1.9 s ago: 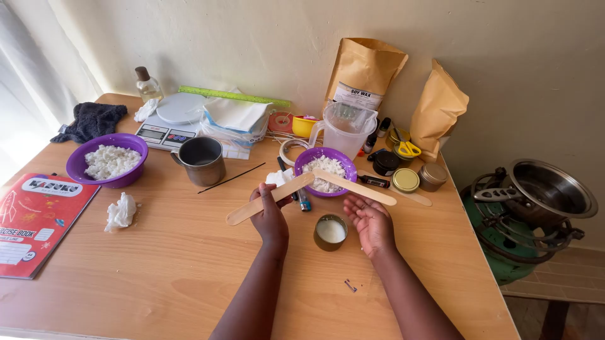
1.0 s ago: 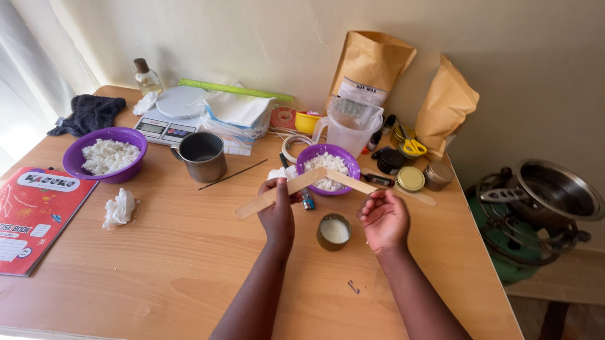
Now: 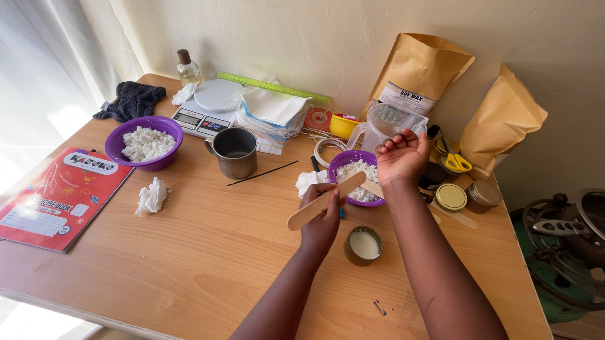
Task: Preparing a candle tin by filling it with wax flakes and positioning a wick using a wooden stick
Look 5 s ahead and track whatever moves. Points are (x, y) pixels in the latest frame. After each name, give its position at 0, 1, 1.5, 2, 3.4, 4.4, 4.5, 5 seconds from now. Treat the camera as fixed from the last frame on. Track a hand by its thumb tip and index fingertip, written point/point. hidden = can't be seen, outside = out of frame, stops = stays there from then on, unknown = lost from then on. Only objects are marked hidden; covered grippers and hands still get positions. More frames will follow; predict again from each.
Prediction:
wide wooden craft stick: (327, 200) (310, 196) (312, 198) (312, 200) (430, 236) (420, 258) (423, 255) (424, 251)
wide wooden craft stick: (374, 189) (403, 201) (393, 212) (403, 196) (396, 197) stops
left hand: (335, 189)/(334, 188) (325, 184)/(314, 187) (331, 187)/(316, 189) (332, 190)/(316, 192) (378, 277)/(367, 233) (373, 244)/(373, 213) (373, 246)/(373, 214) (373, 249)/(375, 217)
right hand: (423, 132)/(405, 132) (404, 210)/(413, 212) (393, 223)/(385, 209) (414, 219)/(412, 203) (416, 226)/(407, 222) (408, 234)/(386, 234) (412, 233)/(387, 234) (416, 230)/(391, 235)

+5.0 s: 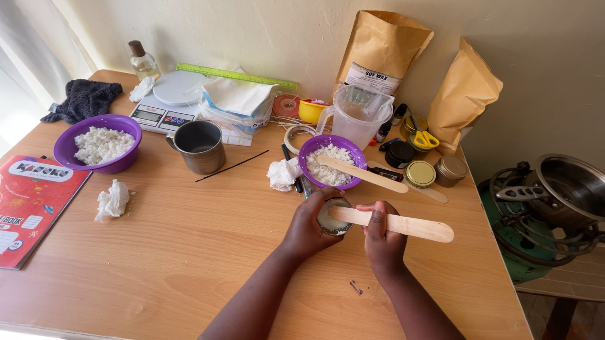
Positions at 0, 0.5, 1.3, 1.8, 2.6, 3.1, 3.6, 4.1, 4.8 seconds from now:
wide wooden craft stick: (391, 223) (383, 230) (384, 234) (393, 233) (393, 230) (390, 227) (393, 231) (390, 226) (381, 229)
right hand: (382, 203)/(360, 211) (372, 208)/(351, 216) (372, 211)/(352, 217) (385, 210)/(363, 215) (384, 207)/(362, 216) (379, 205)/(359, 216) (382, 209)/(362, 218) (378, 205)/(358, 216) (374, 222)/(364, 205)

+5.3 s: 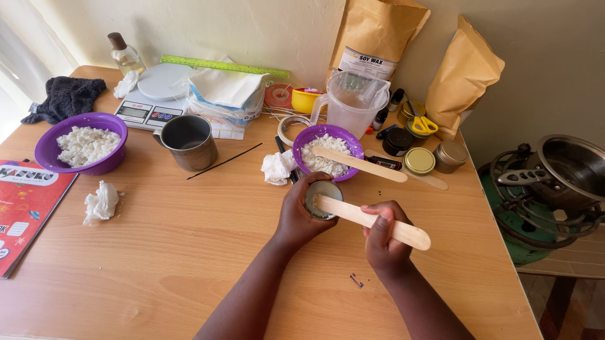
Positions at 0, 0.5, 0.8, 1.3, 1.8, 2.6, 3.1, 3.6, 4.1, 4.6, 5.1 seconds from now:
wide wooden craft stick: (372, 222) (358, 225) (348, 224) (366, 222) (369, 215) (363, 224) (362, 225) (382, 208) (381, 206) (386, 200) (397, 202)
small open metal candle tin with white wax: (323, 200) (317, 195) (314, 191) (320, 195) (321, 201) (322, 195) (322, 199) (331, 221) (337, 219) (343, 226) (353, 233)
left hand: (336, 212)/(327, 179) (336, 208)/(321, 174) (336, 200)/(317, 172) (336, 209)/(325, 176) (334, 218)/(329, 180) (332, 210)/(324, 174) (334, 214)/(326, 179) (335, 242)/(344, 202) (337, 239)/(346, 201) (342, 249)/(352, 208) (347, 253)/(366, 217)
right hand: (388, 211)/(362, 214) (369, 217)/(352, 220) (356, 220)/(343, 217) (374, 216)/(362, 211) (383, 206)/(359, 206) (372, 216)/(360, 219) (371, 219)/(359, 225) (395, 190)/(379, 209) (393, 189)/(379, 190) (402, 159)/(383, 188) (397, 177)/(383, 211)

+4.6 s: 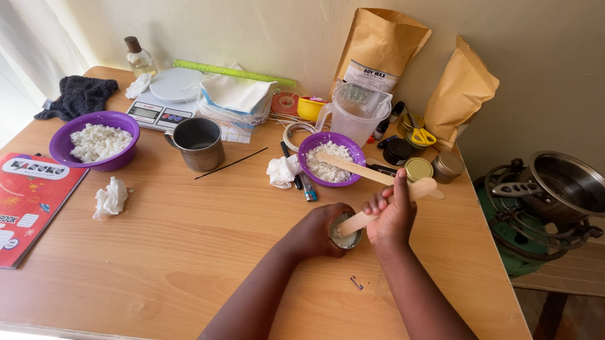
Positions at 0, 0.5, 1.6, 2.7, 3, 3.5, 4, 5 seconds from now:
wide wooden craft stick: (388, 207) (398, 209) (391, 205) (399, 218) (393, 212) (389, 203) (396, 213) (391, 204)
left hand: (344, 254)/(354, 215) (348, 258)/(367, 223) (346, 257)/(362, 225) (343, 253)/(363, 223) (343, 254)/(361, 225) (342, 253)/(357, 229) (343, 254)/(364, 222) (343, 255)/(365, 222)
right hand: (404, 169)/(385, 196) (399, 185)/(385, 217) (383, 179)/(381, 208) (397, 192)/(386, 222) (390, 186)/(385, 216) (384, 176)/(382, 207) (392, 186)/(383, 218) (388, 173)/(378, 201)

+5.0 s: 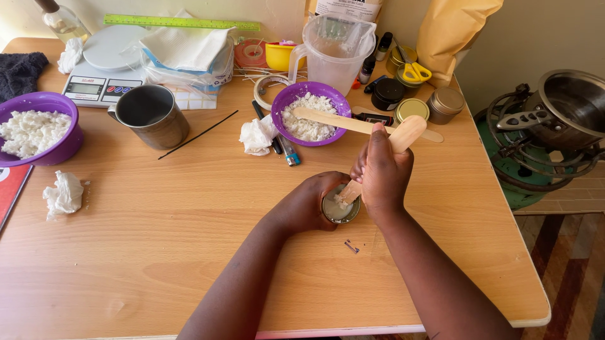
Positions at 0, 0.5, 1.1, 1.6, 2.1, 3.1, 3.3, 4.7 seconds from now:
wide wooden craft stick: (382, 161) (390, 172) (396, 180) (371, 172) (380, 173) (384, 174) (390, 181) (354, 114)
left hand: (334, 222)/(356, 184) (333, 221)/(356, 185) (333, 221)/(354, 185) (330, 222)/(348, 196) (332, 220)/(347, 190) (344, 224)/(354, 184) (343, 220)/(348, 182) (297, 104)/(327, 80)
right hand: (376, 126)/(366, 160) (391, 137)/(380, 173) (395, 151)/(382, 188) (358, 154)/(370, 187) (367, 143)/(370, 180) (388, 137)/(377, 169) (401, 147)/(385, 175) (340, 103)/(338, 114)

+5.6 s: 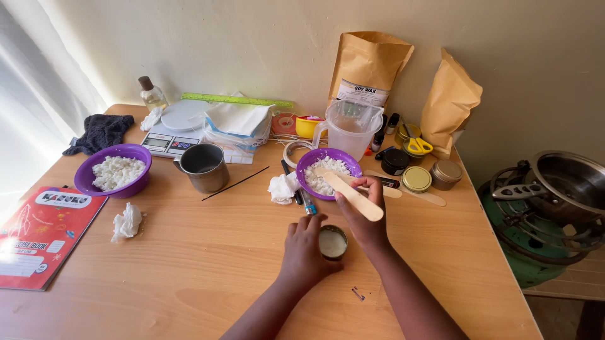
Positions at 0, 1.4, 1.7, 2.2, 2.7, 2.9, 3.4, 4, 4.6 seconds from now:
wide wooden craft stick: (353, 195) (287, 196) (283, 198) (281, 195) (282, 191) (281, 192) (284, 189) (319, 199) (310, 193)
wide wooden craft stick: (365, 184) (357, 189) (338, 199) (337, 195) (339, 193) (329, 203) (342, 192) (363, 186) (360, 183)
left hand: (342, 267)/(326, 218) (283, 186)/(296, 182) (280, 187)/(294, 183) (275, 184)/(289, 180) (275, 183)/(289, 178) (278, 181)/(292, 177) (276, 180)/(289, 175) (319, 205)/(328, 188) (320, 190)/(317, 183)
right hand: (338, 195)/(355, 185) (367, 197)/(364, 183) (342, 207)/(334, 194) (342, 202)/(333, 189) (342, 206)/(335, 192) (330, 214)/(322, 203) (346, 201)/(340, 190) (372, 187)/(379, 180) (363, 183)/(367, 178)

